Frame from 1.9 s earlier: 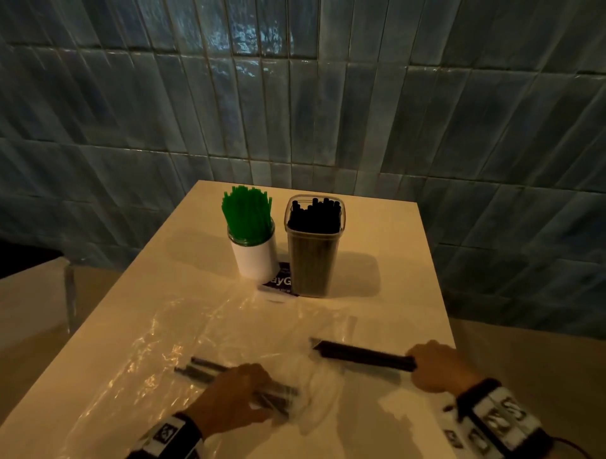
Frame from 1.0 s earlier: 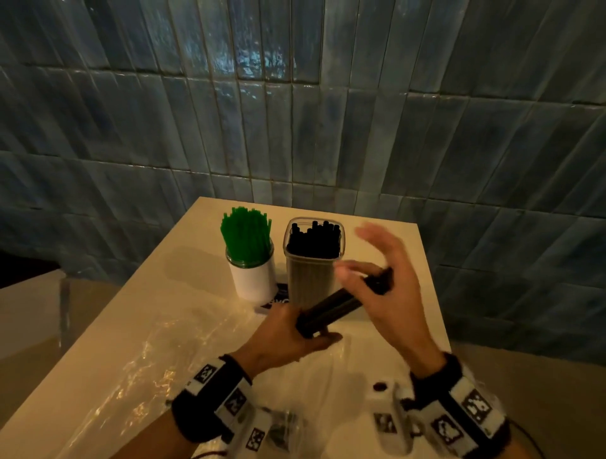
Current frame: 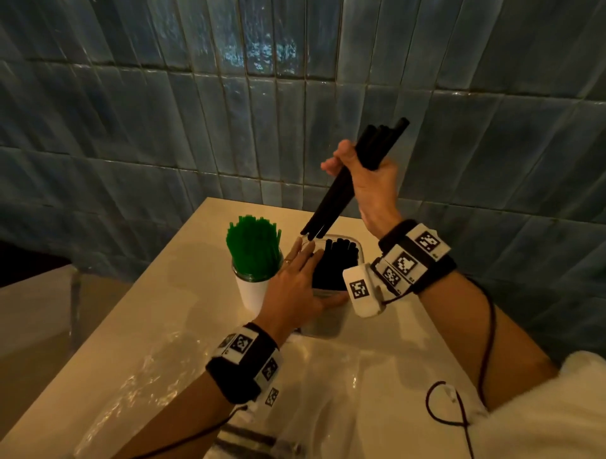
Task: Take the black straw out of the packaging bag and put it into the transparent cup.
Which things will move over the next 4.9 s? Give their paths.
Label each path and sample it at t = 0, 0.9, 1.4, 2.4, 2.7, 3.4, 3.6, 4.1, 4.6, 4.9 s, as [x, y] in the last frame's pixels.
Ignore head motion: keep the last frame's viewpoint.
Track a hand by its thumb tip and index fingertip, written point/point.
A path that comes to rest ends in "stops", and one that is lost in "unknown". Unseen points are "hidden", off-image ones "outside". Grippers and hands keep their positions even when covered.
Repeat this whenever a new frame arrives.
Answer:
bunch of black straws: [352, 180] [351, 194] [315, 209] [307, 198] [320, 204] [322, 210] [316, 224] hidden hidden hidden
left hand: [347, 291]/[320, 241] [352, 309]/[323, 257] [346, 311]/[323, 258] [326, 230]/[324, 222] [330, 240]/[329, 231] [324, 229]/[313, 214] [319, 220]/[295, 181] [319, 233]/[321, 198] [320, 250]/[314, 232] [310, 368]/[307, 315]
right hand: [339, 145]/[336, 150] [332, 163]/[330, 167] [285, 190]/[287, 192] [310, 203]/[312, 182] [324, 178]/[327, 167] [327, 220]/[326, 204] [335, 198]/[350, 150] [329, 243]/[319, 223] [341, 246]/[337, 224] [372, 389]/[358, 384]

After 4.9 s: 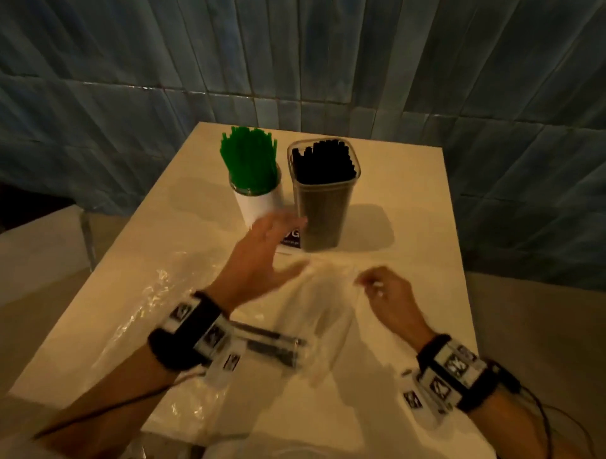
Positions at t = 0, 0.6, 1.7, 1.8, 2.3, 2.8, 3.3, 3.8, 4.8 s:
bunch of black straws: [263, 343] [263, 343] [312, 348] [335, 347] [373, 300] [354, 179] [372, 35] [333, 89] hidden
clear plastic packaging bag: [294, 326] [285, 316] [297, 321] [299, 320] [307, 336] stops
left hand: [310, 262]/[306, 216] [277, 338]/[276, 293] [286, 380]/[272, 300] [285, 382]/[271, 300] [323, 331]/[307, 246] [348, 234]/[347, 203] [342, 187]/[308, 144] [343, 193]/[315, 153] [329, 170]/[315, 135]
right hand: [368, 285]/[355, 281] [290, 341]/[293, 336] [332, 353]/[348, 335] [356, 357]/[377, 339] [405, 308]/[418, 293] [298, 197]/[303, 207] [340, 31]/[352, 44] [306, 103]/[317, 102] [321, 150]/[314, 132]

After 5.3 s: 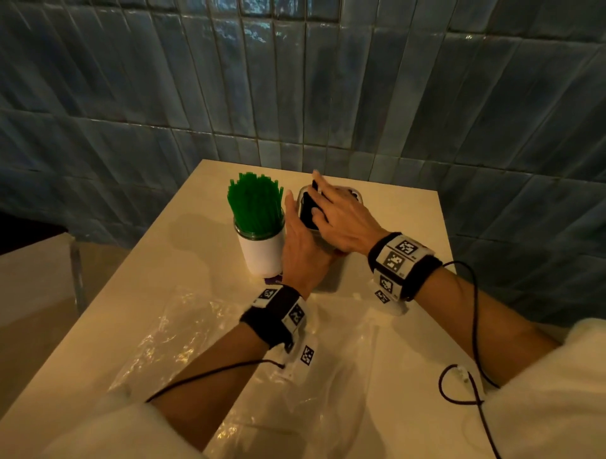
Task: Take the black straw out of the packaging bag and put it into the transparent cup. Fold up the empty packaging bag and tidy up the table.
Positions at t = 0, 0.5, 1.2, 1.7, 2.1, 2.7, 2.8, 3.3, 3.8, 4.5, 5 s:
clear plastic packaging bag: [308, 383] [308, 383] [308, 383] [308, 383] [308, 383] [308, 383] [308, 383] [308, 383] [301, 373] [293, 327] [307, 304]
left hand: [353, 241]/[291, 193] [352, 239]/[294, 198] [350, 236]/[301, 198] [324, 262]/[290, 215] [255, 239]/[211, 205] [271, 242]/[250, 208] [271, 242]/[248, 207] [250, 285]/[238, 273] [243, 275]/[242, 288] [269, 260]/[273, 250] [191, 264]/[196, 273]
right hand: [312, 206]/[310, 179] [321, 206]/[328, 181] [325, 245]/[332, 207] [324, 227]/[340, 201] [200, 250]/[259, 204] [247, 201]/[285, 177] [245, 198]/[284, 180] [331, 312]/[348, 295] [346, 317]/[342, 324] [271, 269]/[262, 267] [377, 246]/[362, 236]

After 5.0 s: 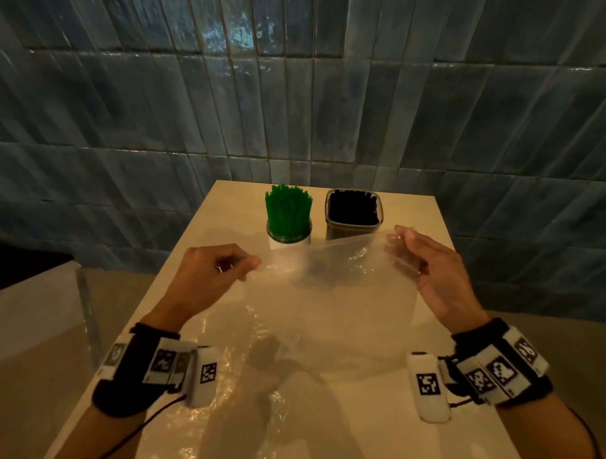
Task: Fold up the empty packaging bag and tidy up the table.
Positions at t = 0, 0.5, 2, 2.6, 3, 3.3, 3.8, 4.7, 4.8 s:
clear plastic packaging bag: [331, 303] [329, 295] [323, 263] [380, 320] [374, 330] [371, 361] [381, 387] [374, 402] [374, 402]
clear plastic packaging bag: [218, 397] [218, 397] [218, 397] [218, 397] [218, 397] [218, 397] [218, 397] [212, 388] [195, 386]
left hand: [258, 259]/[259, 267] [250, 222]/[259, 235] [253, 272]/[278, 280] [299, 293]/[295, 264] [336, 340]/[298, 288] [322, 350]/[302, 320] [351, 420]/[324, 364] [186, 334]/[177, 336] [182, 319]/[172, 316]
right hand: [409, 233]/[395, 227] [390, 228]/[407, 214] [396, 272]/[383, 270] [472, 261]/[459, 254] [426, 310]/[428, 281] [420, 328]/[421, 319] [422, 367]/[433, 346] [259, 326]/[249, 296] [232, 306]/[210, 279]

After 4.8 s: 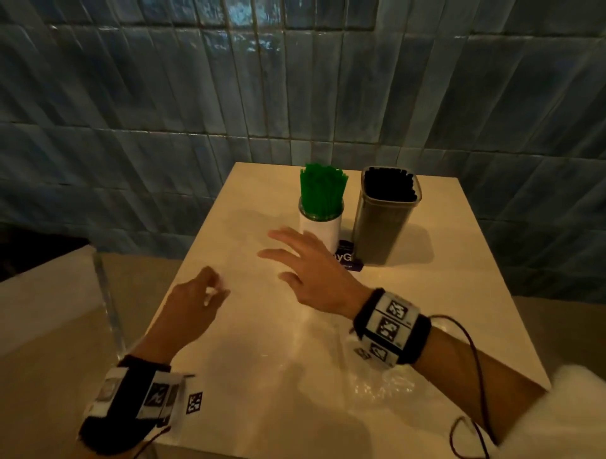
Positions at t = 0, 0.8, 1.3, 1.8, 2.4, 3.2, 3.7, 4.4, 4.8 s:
clear plastic packaging bag: [388, 377] [388, 377] [388, 377] [388, 377] [388, 377] [388, 377] [388, 377] [388, 377] [564, 379]
clear plastic packaging bag: [260, 350] [280, 289] [416, 254] hidden outside [595, 246] hidden [472, 368] [476, 370]
left hand: [227, 292]/[219, 289] [192, 221]/[198, 227] [278, 235]/[277, 222] [327, 217]/[335, 201] [295, 294]/[296, 291] [310, 230]/[317, 243] [344, 239]/[349, 235] [365, 356]/[334, 315] [360, 369]/[355, 335]
right hand: [280, 279]/[258, 252] [363, 234]/[356, 217] [399, 177]/[382, 182] [356, 213]/[347, 204] [474, 139]/[460, 156] [439, 256]/[414, 265] [507, 224]/[482, 232] [450, 343]/[452, 334] [448, 358]/[460, 335]

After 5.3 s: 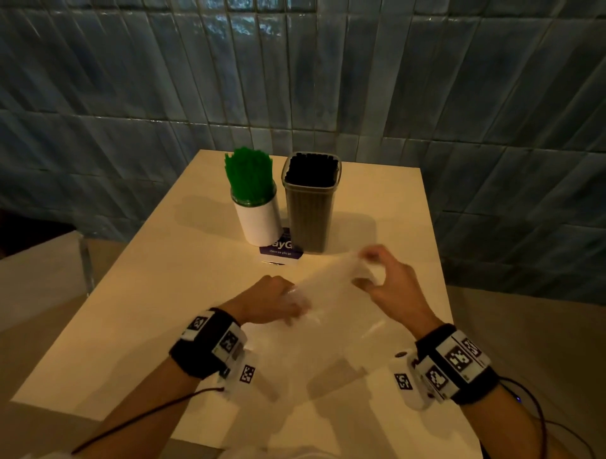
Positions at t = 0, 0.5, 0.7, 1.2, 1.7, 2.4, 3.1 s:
clear plastic packaging bag: [317, 326] [315, 284] [312, 298] [326, 317] [313, 299] [311, 323] [286, 289]
clear plastic packaging bag: [317, 326] [317, 283] [314, 298] [327, 317] [315, 300] [313, 324] [290, 292]
left hand: [307, 306]/[306, 304] [294, 273]/[303, 268] [280, 285]/[295, 271] [277, 279]/[274, 290] [293, 309]/[292, 281] [305, 316]/[306, 308] [263, 291]/[277, 271]
right hand: [351, 282]/[357, 256] [341, 284]/[334, 281] [345, 285]/[332, 283] [354, 288]/[363, 292] [364, 261]/[357, 276] [321, 286]/[303, 250] [323, 298]/[310, 280]

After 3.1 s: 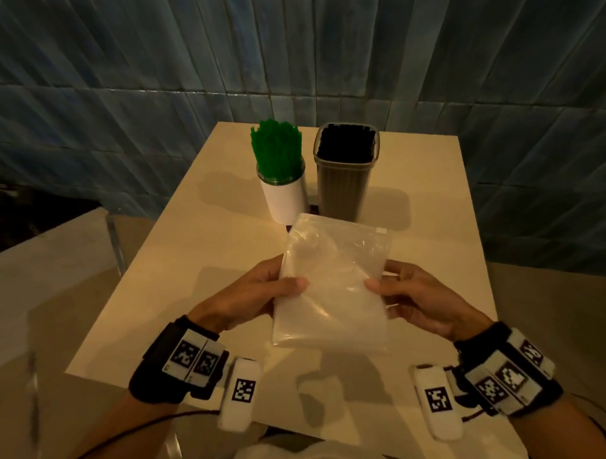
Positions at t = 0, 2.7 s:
left hand: [306, 282]/[316, 258] [263, 242]/[249, 215]
right hand: [373, 290]/[351, 267] [372, 222]/[386, 176]

